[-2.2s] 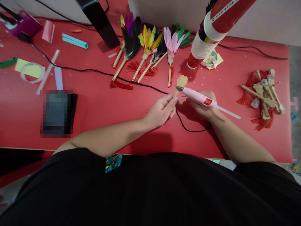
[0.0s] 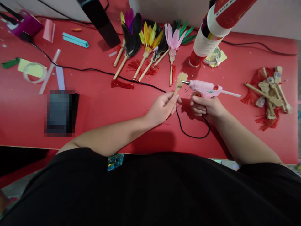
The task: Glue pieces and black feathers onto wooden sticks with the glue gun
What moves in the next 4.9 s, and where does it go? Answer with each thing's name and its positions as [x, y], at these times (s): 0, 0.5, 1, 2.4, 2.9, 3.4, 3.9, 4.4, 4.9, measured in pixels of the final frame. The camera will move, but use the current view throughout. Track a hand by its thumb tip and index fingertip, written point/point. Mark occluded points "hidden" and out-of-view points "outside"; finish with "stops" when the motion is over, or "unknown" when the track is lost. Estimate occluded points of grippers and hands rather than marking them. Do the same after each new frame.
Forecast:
pink glue gun: [205, 88] [200, 90] [201, 89] [207, 87] [219, 82] [207, 93] [203, 96] [201, 98] [215, 89]
left hand: [182, 93]/[178, 104] [182, 93]/[178, 104] [181, 96]/[177, 105] [180, 93]/[174, 106] [181, 96]/[174, 108] [179, 93]/[177, 105] [179, 95]/[177, 105] [180, 95]/[176, 106] [181, 97]/[177, 108]
right hand: [191, 97]/[192, 104] [185, 99]/[189, 105] [186, 96]/[190, 101] [188, 97]/[195, 100] [201, 90]/[205, 97] [189, 99]/[193, 103] [184, 100]/[193, 103] [184, 96]/[190, 102] [193, 88]/[197, 95]

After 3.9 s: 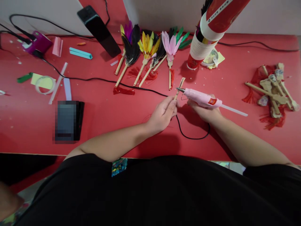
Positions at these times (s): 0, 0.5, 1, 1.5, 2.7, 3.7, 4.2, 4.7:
pink glue gun: [202, 98] [200, 100] [214, 91] hidden [204, 98] [202, 100] [207, 97] [212, 96]
right hand: [184, 102]/[193, 105] [184, 99]/[190, 104] [193, 90]/[197, 97] unknown

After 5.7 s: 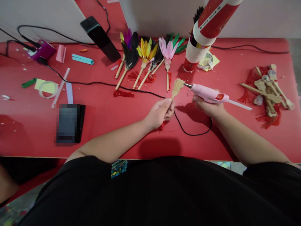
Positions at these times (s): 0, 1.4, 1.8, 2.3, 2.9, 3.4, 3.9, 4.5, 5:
wooden paddle stick with red tassel: [174, 94] [175, 107] [176, 106] [175, 103] [176, 107] [175, 115] [178, 108] [177, 102] [175, 96]
pink glue gun: hidden [218, 99] [215, 101] [214, 100] [214, 100] [211, 105] [218, 94] [223, 95] [214, 98]
left hand: [175, 96]/[169, 110] [171, 105]/[158, 114] [175, 105]/[158, 114] [179, 105]/[159, 114] [180, 112]/[163, 116] [174, 119]/[162, 122] [175, 112]/[165, 118] [178, 106]/[163, 116] [175, 100]/[168, 111]

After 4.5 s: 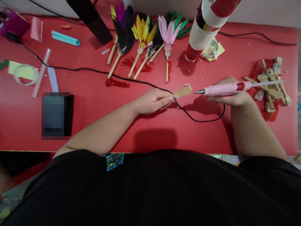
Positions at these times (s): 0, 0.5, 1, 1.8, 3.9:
wooden paddle stick with red tassel: [177, 94] [176, 87] [175, 86] [176, 87] [177, 93]
pink glue gun: [226, 89] [217, 91] [212, 92] [203, 95] [224, 92]
left hand: [179, 99]/[161, 109] [176, 92]/[168, 104] [176, 90]/[168, 103] [178, 90]/[169, 104] [175, 96]/[162, 103]
right hand: [205, 103]/[204, 98] [193, 91]/[204, 98] [198, 94]/[207, 99] [201, 99]/[203, 98] [199, 102]/[201, 100]

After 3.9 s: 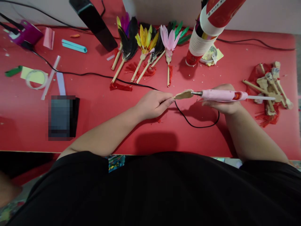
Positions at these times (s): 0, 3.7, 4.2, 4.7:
wooden paddle stick with red tassel: [178, 97] [175, 90] [177, 89] [180, 90]
pink glue gun: [223, 95] hidden hidden [216, 85]
left hand: [176, 100]/[163, 106] [177, 91]/[164, 105] [178, 93]/[169, 104] [180, 94]/[171, 103]

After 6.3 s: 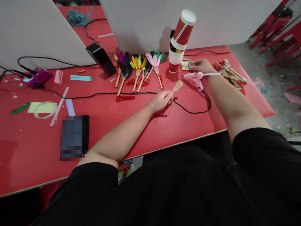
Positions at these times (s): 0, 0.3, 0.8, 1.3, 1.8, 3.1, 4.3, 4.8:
thin roll of tape: [186, 63] [188, 59] [194, 58] [190, 65] [205, 59] [194, 63] stops
small silvery ornament piece: hidden hidden [190, 61] [190, 61] [190, 61] [195, 74] [192, 77] [186, 82]
right hand: [189, 69]/[190, 66] [187, 58]/[194, 60] [197, 63]/[198, 63] [195, 67]/[195, 67] [196, 67]/[199, 67] [193, 77]/[189, 75] [191, 76]/[190, 79] [184, 80]/[186, 86]

